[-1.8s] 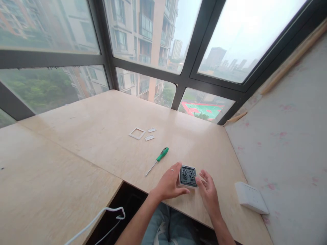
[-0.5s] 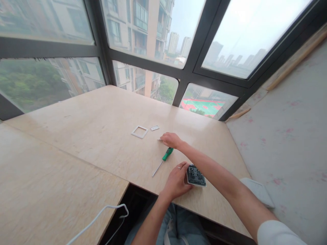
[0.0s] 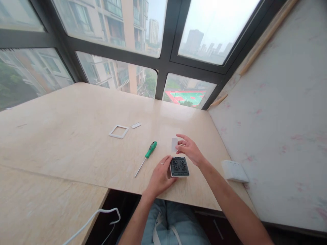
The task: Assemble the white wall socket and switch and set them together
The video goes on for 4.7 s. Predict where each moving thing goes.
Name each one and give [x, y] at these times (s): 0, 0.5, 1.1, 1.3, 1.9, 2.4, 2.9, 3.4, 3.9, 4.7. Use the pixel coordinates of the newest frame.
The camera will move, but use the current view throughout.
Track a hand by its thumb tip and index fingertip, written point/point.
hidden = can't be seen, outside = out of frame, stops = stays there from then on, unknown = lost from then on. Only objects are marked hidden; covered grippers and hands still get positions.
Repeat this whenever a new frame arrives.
square switch body with dark interior: [179, 167] [179, 166] [182, 169] [182, 169] [186, 173] [188, 173] [191, 174] [194, 177] stops
white rectangular switch rocker: [175, 144] [199, 160] [193, 170] [190, 170] [193, 172] [197, 173] stops
left hand: [174, 177]/[174, 157] [174, 176]/[173, 157] [180, 180]/[175, 157] [180, 180]/[176, 158] [183, 183]/[184, 164] [184, 183]/[187, 165] [185, 184]/[190, 166] [191, 185]/[197, 167] [194, 186]/[200, 168] [196, 187]/[199, 167]
right hand: [176, 146]/[175, 136] [199, 166]/[196, 154] [194, 172]/[191, 162] [192, 173]/[188, 162] [193, 172]/[189, 164] [200, 172]/[193, 169] [200, 174]/[195, 168] [200, 175]/[197, 167] [198, 177]/[196, 168] [198, 177]/[196, 170]

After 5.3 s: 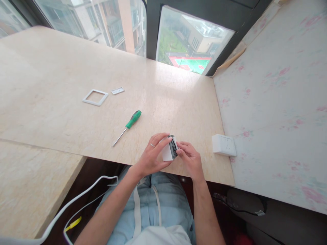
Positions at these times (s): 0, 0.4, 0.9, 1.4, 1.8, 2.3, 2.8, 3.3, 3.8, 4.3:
square switch body with dark interior: [171, 149] [165, 146] [159, 147] [160, 145] [163, 141] [166, 140] stops
white rectangular switch rocker: [175, 144] [171, 142] [165, 145] [165, 143] [167, 140] [170, 139] stops
white rectangular switch rocker: [118, 91] [118, 91] [118, 91] [118, 91] [118, 91] [118, 91] [118, 91] [116, 93] [118, 95] [129, 110]
left hand: [172, 158]/[173, 139] [167, 157]/[164, 136] [160, 157]/[155, 136] [158, 154]/[155, 135] [157, 151]/[157, 131] [162, 151]/[159, 128] [113, 97]/[113, 91] [114, 95]/[112, 90] [118, 97]/[115, 87] [119, 101]/[120, 101]
right hand: [177, 149]/[175, 143] [170, 151]/[169, 142] [160, 156]/[162, 143] [162, 157]/[162, 141] [166, 152]/[176, 133] [166, 148]/[176, 129] stops

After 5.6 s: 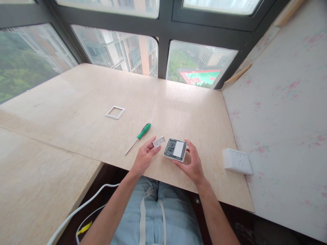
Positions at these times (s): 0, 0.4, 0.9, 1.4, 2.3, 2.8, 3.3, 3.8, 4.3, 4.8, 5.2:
white rectangular switch rocker: [159, 142] [169, 143] [175, 145] [174, 147] [172, 148] [170, 150] [169, 152] [169, 153] [171, 148] stops
left hand: [159, 147]/[156, 137] [168, 150]/[168, 142] [171, 157]/[175, 148] [170, 158]/[173, 149] [170, 150]/[171, 150] [172, 151]/[170, 141] [173, 152]/[169, 139] [173, 153]/[168, 140] [173, 154]/[170, 140] [173, 153]/[170, 139] [174, 154]/[173, 141]
right hand: [174, 160]/[187, 141] [174, 160]/[187, 141] [175, 159]/[188, 140] [175, 160]/[189, 141] [174, 163]/[187, 143] [175, 164]/[186, 146] [174, 164]/[184, 146] [175, 164]/[183, 146] [175, 163]/[187, 142] [175, 162]/[186, 142] [174, 162]/[180, 144]

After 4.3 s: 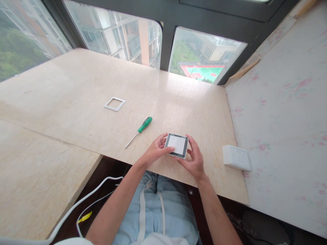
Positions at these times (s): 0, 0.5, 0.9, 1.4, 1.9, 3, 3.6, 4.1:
left hand: [175, 149]/[172, 135] [175, 148]/[171, 134] [175, 149]/[174, 135] [173, 143]/[171, 135] [173, 140]/[169, 138] [177, 155]/[178, 139] [174, 155]/[178, 149] [173, 155]/[173, 139]
right hand: [175, 158]/[189, 138] [176, 157]/[188, 138] [175, 157]/[182, 139] [174, 157]/[182, 139] [174, 159]/[181, 141] [176, 152]/[184, 136] stops

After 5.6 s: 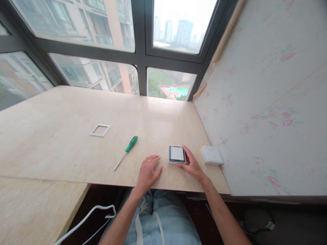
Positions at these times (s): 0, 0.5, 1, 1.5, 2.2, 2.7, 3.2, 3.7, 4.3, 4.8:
white square switch frame: [100, 130] [100, 130] [100, 130] [100, 133] [108, 136] [142, 135] [170, 152] [174, 154] [177, 152] [176, 152]
left hand: [161, 166]/[161, 158] [161, 167]/[162, 160] [159, 169]/[161, 164] [154, 169]/[158, 164] [154, 165]/[157, 168] [152, 163]/[155, 163] [170, 155]/[169, 153] [171, 153]/[171, 152] [174, 153]/[167, 142] [174, 162]/[170, 143]
right hand: [177, 164]/[183, 146] [180, 158]/[183, 144] [129, 142]/[127, 139] [105, 140]/[103, 138] [111, 141]/[110, 141] [143, 142]/[142, 143] [169, 164]/[166, 163] [179, 165]/[185, 146] [181, 164]/[188, 142] [180, 163]/[184, 144]

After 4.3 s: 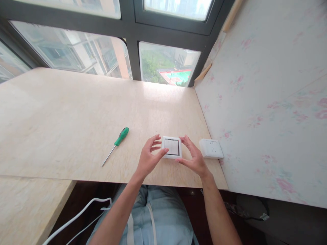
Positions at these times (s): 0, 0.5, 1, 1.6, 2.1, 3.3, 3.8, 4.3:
left hand: [168, 149]/[160, 135] [168, 157]/[165, 136] [168, 157]/[165, 138] [169, 155]/[166, 138] [170, 155]/[166, 139] [170, 157]/[167, 139] [170, 157]/[167, 139] [170, 162]/[165, 138]
right hand: [176, 159]/[185, 135] [175, 158]/[181, 137] [176, 158]/[178, 140] [176, 156]/[177, 141] [176, 156]/[177, 140] [177, 153]/[178, 141] [176, 153]/[178, 138] [178, 154]/[181, 141]

